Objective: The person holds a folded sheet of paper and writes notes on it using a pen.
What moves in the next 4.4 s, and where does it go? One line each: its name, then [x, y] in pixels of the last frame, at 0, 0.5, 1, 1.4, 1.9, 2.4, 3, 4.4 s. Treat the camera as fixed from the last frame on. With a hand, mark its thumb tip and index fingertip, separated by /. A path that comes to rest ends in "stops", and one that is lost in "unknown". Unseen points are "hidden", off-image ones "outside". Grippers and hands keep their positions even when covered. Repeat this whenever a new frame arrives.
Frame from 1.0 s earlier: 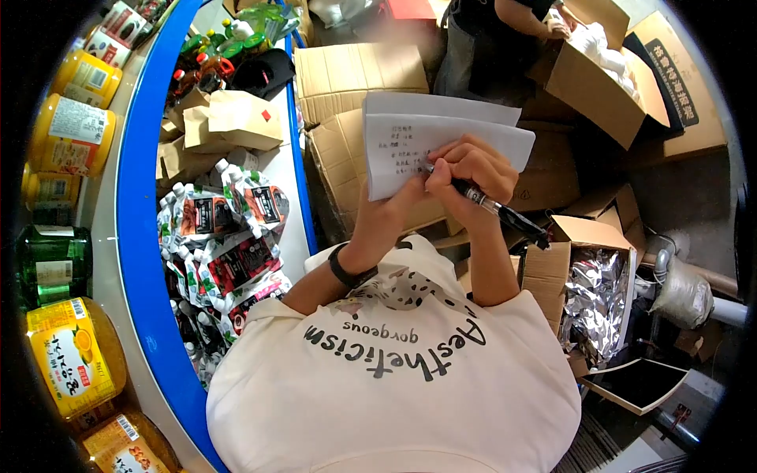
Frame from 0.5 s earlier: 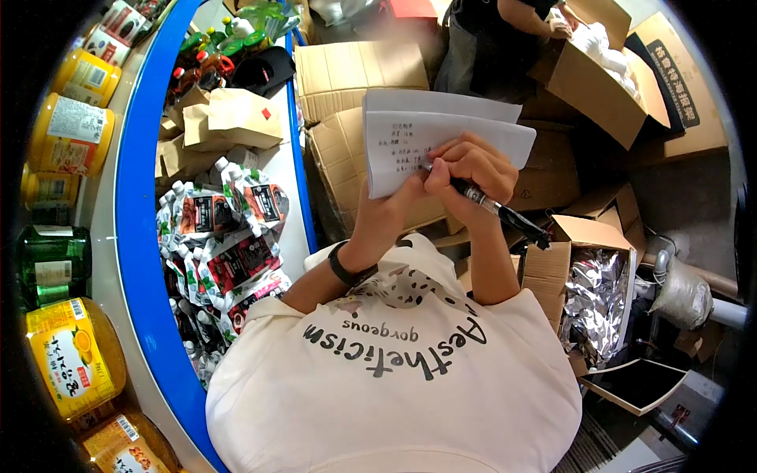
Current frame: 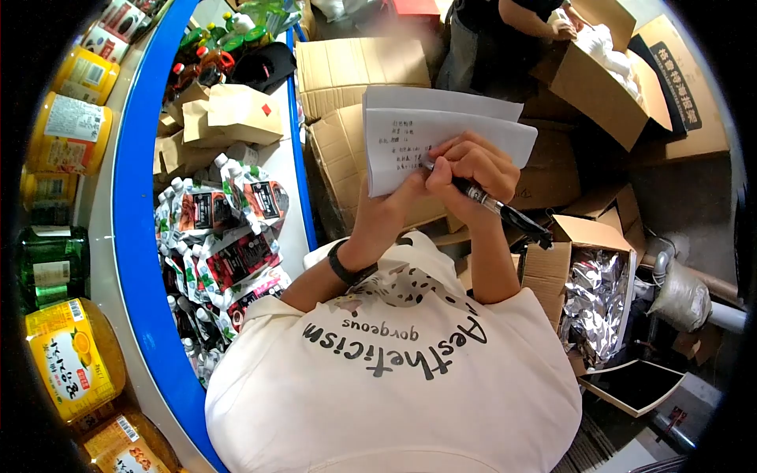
folded white paper: [445, 135] [444, 136] [438, 125] [441, 136] [437, 134] [434, 135] [431, 135] [457, 147]
black pen: [499, 208] [517, 194] [537, 177] [531, 195] [528, 189] [522, 189] [520, 187] [532, 214]
left hand: [418, 171]/[425, 158] [420, 170]/[425, 154] [405, 151]/[407, 130] [423, 153]/[415, 133] [416, 151]/[405, 132] [415, 151]/[406, 128] [413, 150]/[400, 130] [435, 159]/[428, 138]
right hand: [441, 153]/[462, 175] [462, 147]/[474, 167] [502, 146]/[514, 140] [494, 151]/[512, 147] [493, 148]/[509, 145] [490, 150]/[502, 145] [487, 149]/[497, 146] [520, 178]/[521, 181]

